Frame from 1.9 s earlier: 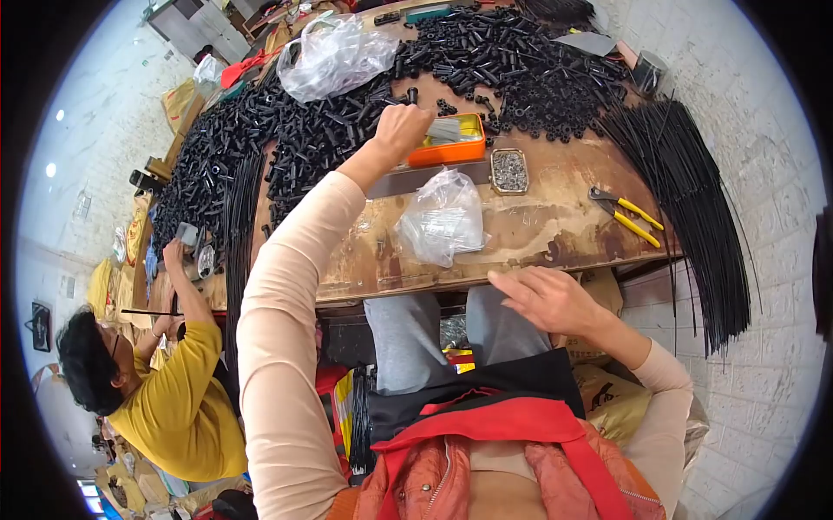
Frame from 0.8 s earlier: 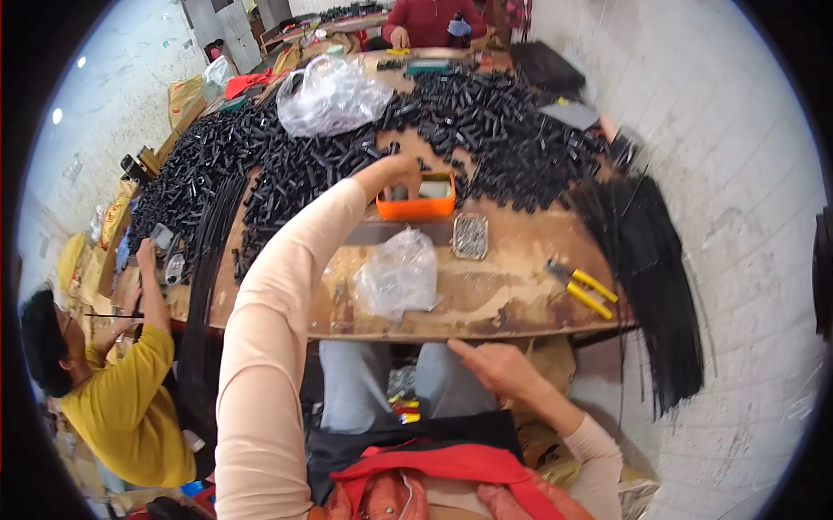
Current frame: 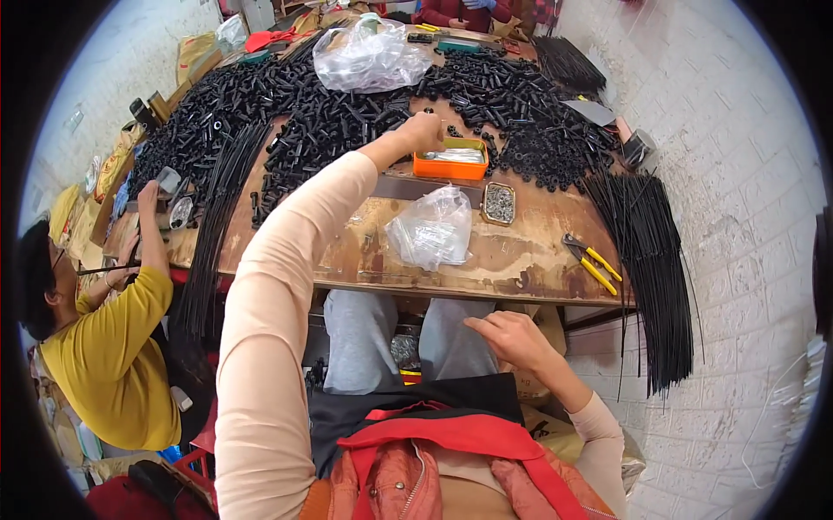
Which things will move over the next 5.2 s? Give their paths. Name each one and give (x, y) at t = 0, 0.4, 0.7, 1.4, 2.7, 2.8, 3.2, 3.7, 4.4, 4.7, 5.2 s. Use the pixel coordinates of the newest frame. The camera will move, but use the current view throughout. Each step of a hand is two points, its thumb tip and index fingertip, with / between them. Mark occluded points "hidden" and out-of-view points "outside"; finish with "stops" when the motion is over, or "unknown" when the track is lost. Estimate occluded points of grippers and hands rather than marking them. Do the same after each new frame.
small clear plastic bag: (431, 227) (431, 227) (452, 220) (424, 226) (433, 209) (431, 209) (450, 210) (471, 223) (492, 234) (493, 229) (482, 221)
bundle of silver metal pins: (436, 239) (436, 239) hidden hidden hidden hidden hidden (459, 244) (469, 242) stops
left hand: (442, 146)/(439, 141) (455, 189)/(450, 174) (444, 233)/(441, 213) (405, 213)/(405, 211) (415, 208)/(404, 223) (416, 206)/(405, 220) (439, 196)/(428, 207) (536, 247)/(528, 242) (532, 272)/(535, 266) (455, 220)/(452, 200) (470, 182)/(465, 180)
right hand: (489, 334)/(471, 322) (506, 273)/(493, 261) (490, 232)/(471, 218) (438, 232)/(431, 227) (426, 244)/(426, 232) (430, 246)/(429, 236) (424, 241)/(417, 214) (454, 239)/(460, 218) (475, 251)/(469, 224) (477, 219)/(484, 198) (472, 206)/(476, 197)

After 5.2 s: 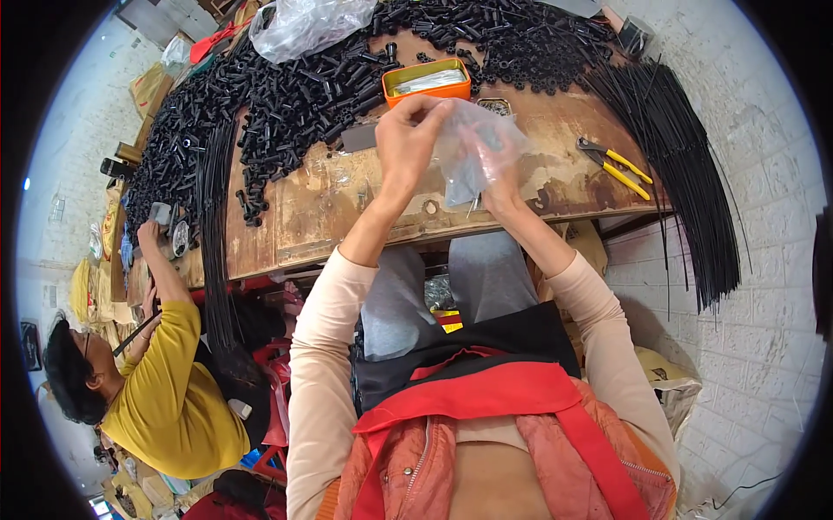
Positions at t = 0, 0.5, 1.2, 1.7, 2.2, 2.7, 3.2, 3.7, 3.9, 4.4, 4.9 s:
small clear plastic bag: (476, 147) (443, 146) (441, 166) (450, 161) (435, 148) (438, 159) (431, 167) (426, 173) (426, 160) stops
bundle of silver metal pins: (469, 166) (460, 157) (464, 150) (480, 136) (480, 124) (503, 90) (483, 60) (400, 80) (404, 74) (414, 80) (415, 81)
left hand: (450, 108)/(445, 108) (406, 114)/(405, 119) (422, 172)/(423, 151) (431, 191)/(427, 175) (409, 185)/(409, 181) (387, 198)/(395, 186) (386, 204)/(393, 193) (396, 211)/(397, 198) (394, 202)/(395, 188) stops
right hand: (461, 134)/(465, 121) (441, 139)/(455, 129) (444, 133)/(456, 131) (465, 109)/(476, 111) (489, 82)/(492, 94) (515, 57)/(516, 68) (464, 21)/(471, 25) (391, 87)/(384, 73) (401, 86)/(389, 72) (401, 96)/(392, 81) (397, 91)/(393, 78)

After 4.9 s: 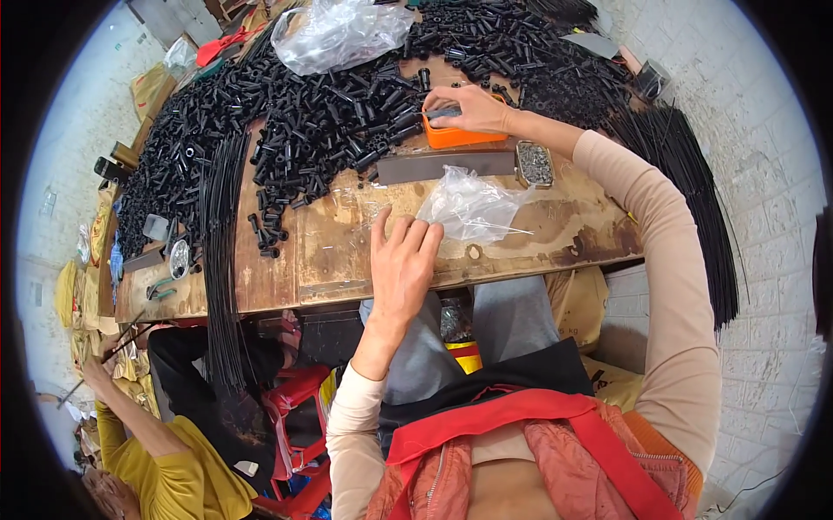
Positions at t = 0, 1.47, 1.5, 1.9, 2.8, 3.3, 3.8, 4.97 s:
small clear plastic bag: (471, 205) (466, 195) (466, 194) (415, 210) (335, 330) (348, 364) hidden hidden
single silver metal pin: (514, 230) (566, 240) (572, 240) (526, 122) hidden hidden hidden hidden
left hand: (430, 245)/(435, 232) (424, 222)/(426, 217) (421, 221)/(424, 216) (363, 263)/(365, 256) (314, 386)/(311, 379) (337, 388)/(336, 386) (359, 323)/(354, 319) (378, 352)/(378, 344)
right hand: (433, 123)/(428, 108) (571, 238)/(573, 231) (583, 239)/(585, 232) (541, 123)/(540, 116) (504, 228)/(499, 216) (498, 212)/(496, 201) (504, 187)/(503, 175) (481, 137)/(468, 99)

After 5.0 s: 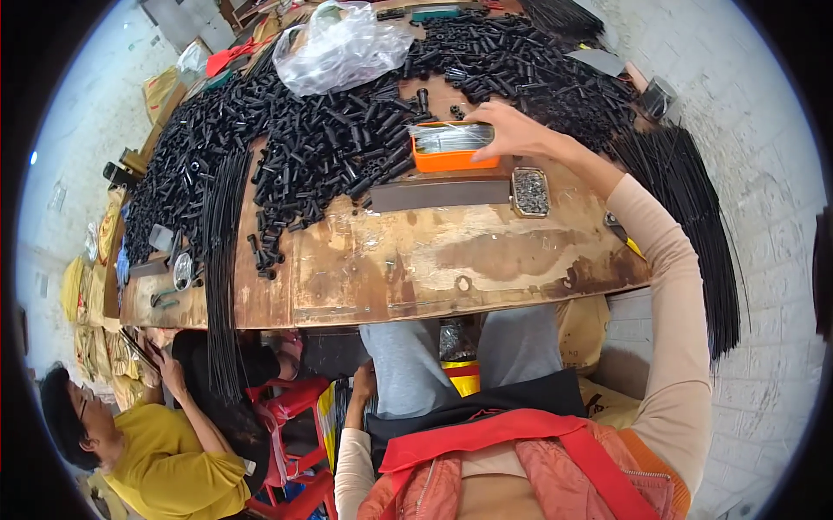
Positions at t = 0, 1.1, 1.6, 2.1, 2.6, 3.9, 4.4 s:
bundle of silver metal pins: (453, 136) (471, 133) (471, 133) (444, 137) (451, 136) (453, 135) (465, 133)
left hand: (376, 367)/(377, 359) (380, 373)/(383, 367) (377, 376)/(379, 371) (377, 380)/(378, 375) (377, 384)/(377, 378) stops
right hand: (485, 160)/(474, 121) (530, 140)/(529, 135) (497, 126)/(493, 118) (449, 129)/(428, 119) (464, 126)/(428, 119) (456, 120)/(432, 117) (464, 111)/(435, 107)

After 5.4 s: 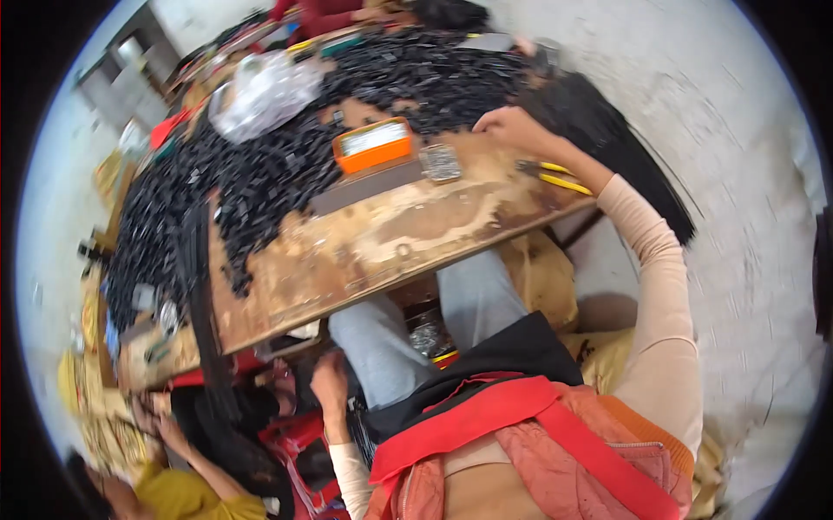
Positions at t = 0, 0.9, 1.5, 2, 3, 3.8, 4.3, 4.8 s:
bunch of thin black rods: hidden hidden hidden (603, 135) (532, 85) (293, 181) (329, 147) (329, 131)
single thin black rod: hidden hidden hidden hidden hidden (513, 110) (508, 92) (500, 73)
left hand: (335, 364)/(336, 357) (432, 326)/(447, 316) (413, 347)/(427, 338) (417, 344)/(431, 335) (526, 149)/(539, 157) (282, 166)/(304, 149) (340, 162)/(363, 149) (349, 164)/(369, 157)
right hand: (490, 130)/(478, 128) (581, 135)/(584, 132) (580, 147)/(583, 144) (587, 139)/(594, 143) (523, 61)/(512, 60) (514, 110)/(518, 119) (513, 118)/(517, 123) (465, 54)/(470, 50)

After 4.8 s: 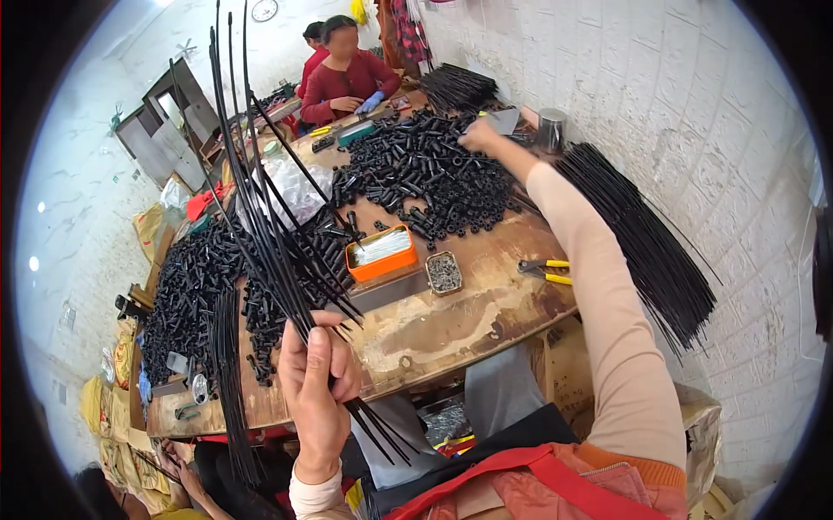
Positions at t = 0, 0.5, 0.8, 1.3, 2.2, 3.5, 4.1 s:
bunch of thin black rods: (294, 302) (312, 331) (344, 327) (385, 396) (360, 401) (394, 389) (361, 366)
left hand: (313, 331)/(332, 320) (330, 346)/(349, 328) (362, 350)/(369, 325) (383, 413)/(404, 383) (351, 400)/(384, 386) (347, 336)/(391, 332) (323, 351)/(344, 343)
right hand: (456, 144)/(460, 139) (441, 228)/(433, 225) (351, 122)/(343, 132) (289, 246)/(279, 280) (308, 363)/(293, 357) (396, 424)/(388, 424) (361, 394)/(353, 394)

